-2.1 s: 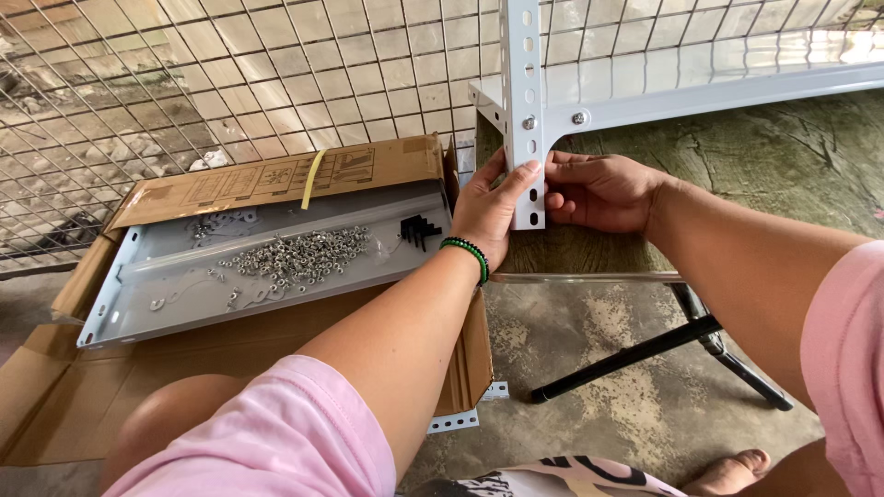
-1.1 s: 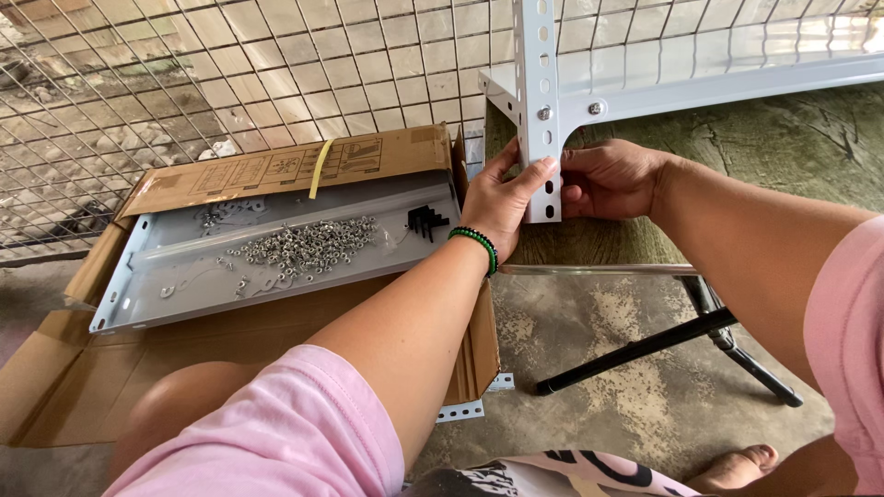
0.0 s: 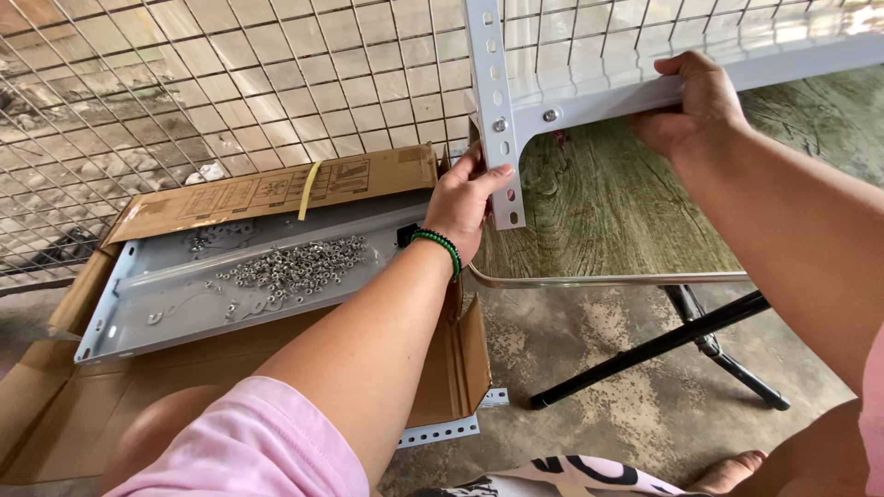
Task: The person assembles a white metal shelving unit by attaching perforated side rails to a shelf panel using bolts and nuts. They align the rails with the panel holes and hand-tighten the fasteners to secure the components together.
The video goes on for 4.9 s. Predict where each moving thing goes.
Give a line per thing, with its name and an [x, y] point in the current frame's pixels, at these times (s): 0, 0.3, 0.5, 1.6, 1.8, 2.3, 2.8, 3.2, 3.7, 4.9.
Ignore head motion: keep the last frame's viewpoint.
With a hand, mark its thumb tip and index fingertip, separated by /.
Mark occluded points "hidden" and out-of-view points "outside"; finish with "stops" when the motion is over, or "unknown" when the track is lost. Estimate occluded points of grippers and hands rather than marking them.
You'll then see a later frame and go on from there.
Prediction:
white shelf panel with bolted rail: [704, 66] [702, 55] [707, 32] [744, 106] [733, 106] [729, 97] [714, 100] [711, 107] [692, 115] [656, 124]
left hand: [509, 170]/[500, 138] [484, 138]/[476, 94] [486, 105]/[476, 51] [499, 198]/[470, 116] [510, 185]/[467, 114] [504, 201]/[458, 110] [506, 210]/[474, 94] [502, 212]/[464, 103] [509, 211]/[471, 99] [509, 199]/[485, 111]
right hand: [661, 66]/[671, 70] [657, 59]/[663, 59] [679, 33]/[671, 32] [681, 120]/[676, 125] [676, 119]/[670, 122] [690, 105]/[680, 107] [689, 114]/[680, 115] [690, 129]/[682, 132] [536, 152]/[523, 151] [530, 164]/[510, 160]

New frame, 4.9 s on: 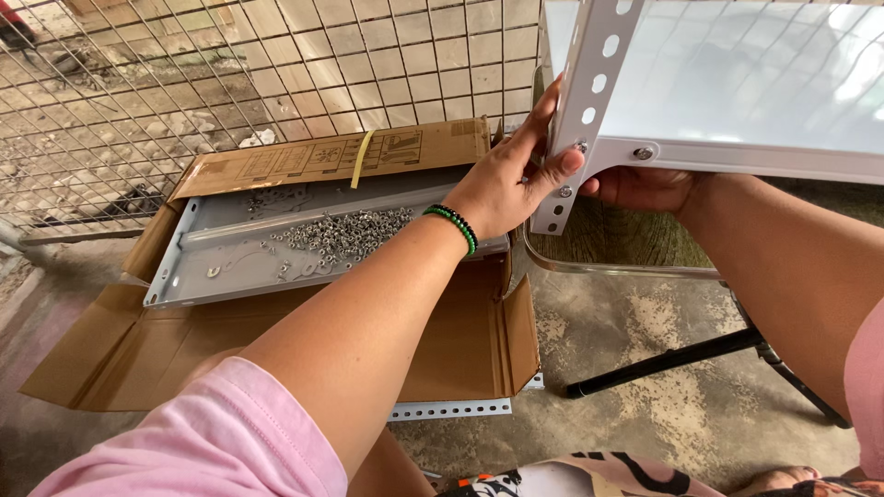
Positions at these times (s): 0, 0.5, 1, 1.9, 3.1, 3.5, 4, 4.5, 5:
white shelf panel with bolted rail: [753, 90] [752, 89] [761, 91] [760, 88] [766, 87] [772, 80] [788, 64] [793, 62] [787, 67]
left hand: [580, 166]/[565, 73] [583, 158]/[566, 80] [586, 158]/[568, 84] [588, 148]/[563, 76] [605, 136]/[516, 95] [608, 114]/[535, 85] [611, 105]/[530, 74] stops
right hand: [603, 133]/[580, 129] [606, 131]/[580, 127] [604, 131]/[587, 136] [597, 124]/[581, 128] [609, 125]/[595, 129] [614, 103]/[594, 116] [621, 105]/[598, 117] stops

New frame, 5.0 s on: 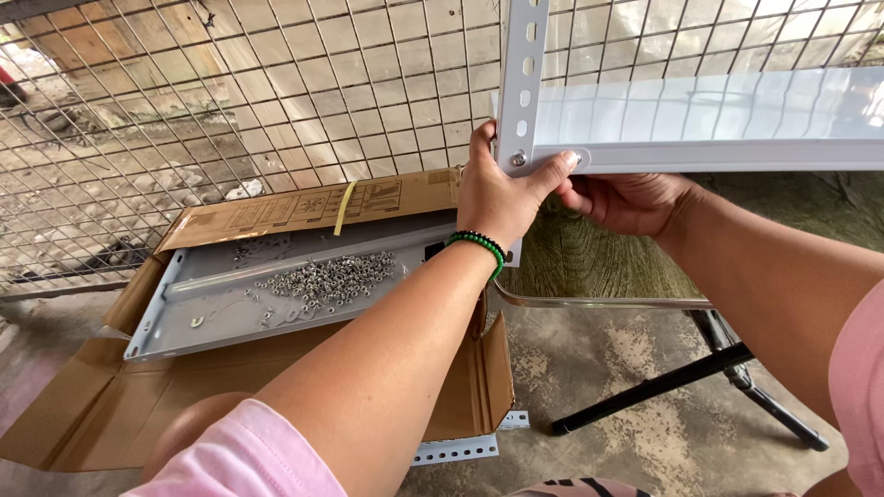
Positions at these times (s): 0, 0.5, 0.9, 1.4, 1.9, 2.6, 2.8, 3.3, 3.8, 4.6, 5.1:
white shelf panel with bolted rail: [718, 123] [710, 123] [712, 118] [721, 113] [719, 119] [728, 114] [726, 119] [720, 129] [734, 136] [783, 116] [691, 110]
left hand: [572, 161]/[501, 127] [581, 159]/[506, 116] [528, 153]/[525, 117] [525, 198]/[512, 110] [527, 202]/[508, 118] [525, 201]/[509, 113] [532, 203]/[513, 110] [510, 209]/[493, 133] [516, 140]/[493, 137] [494, 144]/[507, 164] [397, 140]/[440, 139]
right hand: [584, 152]/[561, 159] [585, 155]/[568, 167] [540, 198]/[525, 203] [543, 199]/[522, 193] [540, 198]/[512, 196] [541, 200]/[513, 190] [545, 205]/[514, 198] [672, 143]/[632, 154] [710, 161]/[699, 163] [762, 134]/[753, 126] [669, 131]/[650, 128]

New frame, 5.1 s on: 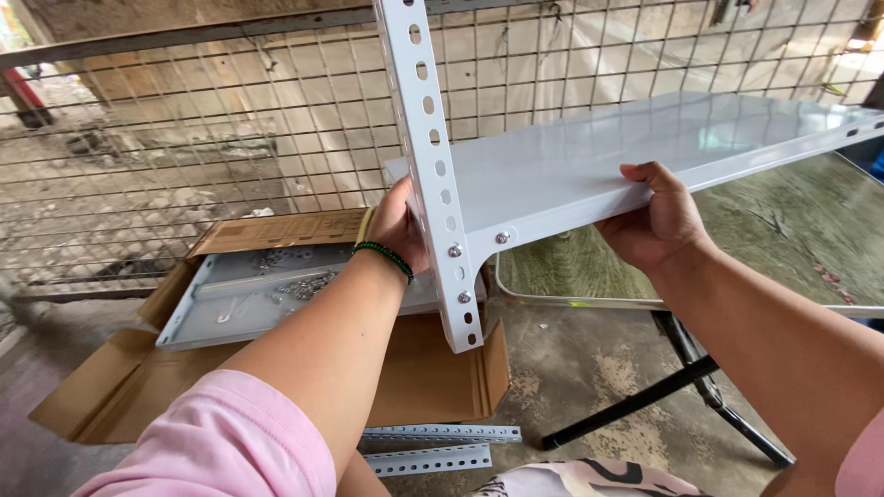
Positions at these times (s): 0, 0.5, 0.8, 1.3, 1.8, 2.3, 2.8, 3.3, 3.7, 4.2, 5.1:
white shelf panel with bolted rail: [642, 155] [552, 167] [582, 153] [606, 23] [443, 58] [435, 35] [488, 83] [503, 95] [534, 126] [551, 161] [621, 181]
left hand: [422, 170]/[454, 172] [351, 174]/[380, 167] [367, 160]/[393, 163] [374, 137]/[409, 144] [342, 133]/[364, 136] [469, 94]/[457, 109] [571, 230]/[531, 202] [381, 75]/[421, 84] [447, 114]/[448, 114] [474, 176]/[475, 175] [548, 211]/[561, 228]
right hand: [628, 169]/[616, 169] [574, 154]/[554, 164] [578, 151]/[565, 159] [610, 84]/[588, 83] [551, 181]/[562, 148] [529, 107]/[502, 148] [641, 122]/[633, 135] [709, 132]/[693, 144] [754, 130]/[734, 154] [760, 139]/[754, 148] [740, 185]/[742, 189]

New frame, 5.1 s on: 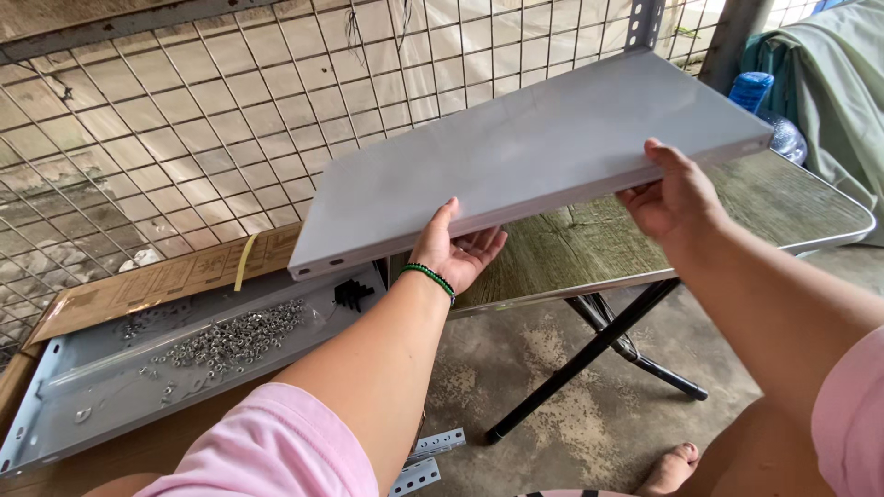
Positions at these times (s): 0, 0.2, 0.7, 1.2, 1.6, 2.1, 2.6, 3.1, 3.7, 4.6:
white shelf panel with bolted rail: [525, 155] [550, 151] [580, 130] [553, 157] [534, 162] stops
open brown cardboard box: [221, 400] [221, 400] [221, 400] [221, 400] [221, 400] [221, 400] [221, 400] [221, 400] [221, 400] [214, 430]
left hand: [450, 201]/[470, 217] [457, 206]/[493, 224] [432, 207]/[467, 219] [444, 214]/[466, 240] [479, 244]/[471, 204] [474, 257]/[468, 213] [320, 289]/[310, 270] [304, 369]/[314, 346] [358, 369]/[366, 340] [448, 436]/[451, 410]
right hand: [649, 143]/[652, 146] [673, 135]/[673, 133] [713, 114]/[705, 116] [681, 139]/[672, 153] [652, 166]/[668, 209] [492, 209]/[490, 183] [372, 301]/[351, 280] [362, 374]/[373, 366] [423, 371]/[422, 367] [480, 348]/[470, 348]

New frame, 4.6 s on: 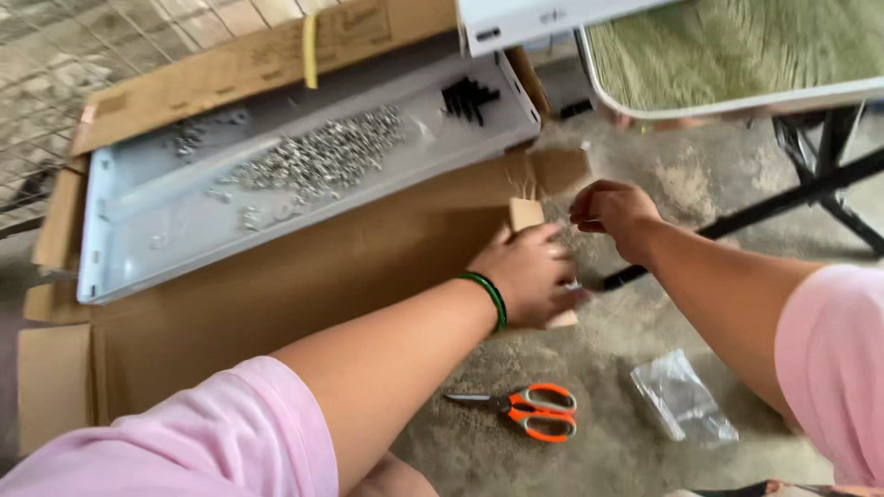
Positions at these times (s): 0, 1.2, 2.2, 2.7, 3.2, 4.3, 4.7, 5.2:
loose white perforated rail: [552, 294] [552, 294] [584, 274] [539, 239] [632, 76] outside outside outside
open brown cardboard box: [304, 262] [287, 257] [302, 228] [355, 244] stops
left hand: [565, 287]/[565, 261] [525, 298]/[539, 250] [543, 278]/[553, 233] [616, 197]/[612, 156] outside [375, 171]/[378, 174] [372, 184]/[375, 180] [395, 147]/[390, 144]
right hand: [588, 196]/[576, 197] [586, 262]/[580, 258] [624, 275]/[607, 255] [676, 58]/[651, 67] [637, 181]/[609, 96] outside outside [516, 100]/[488, 95]

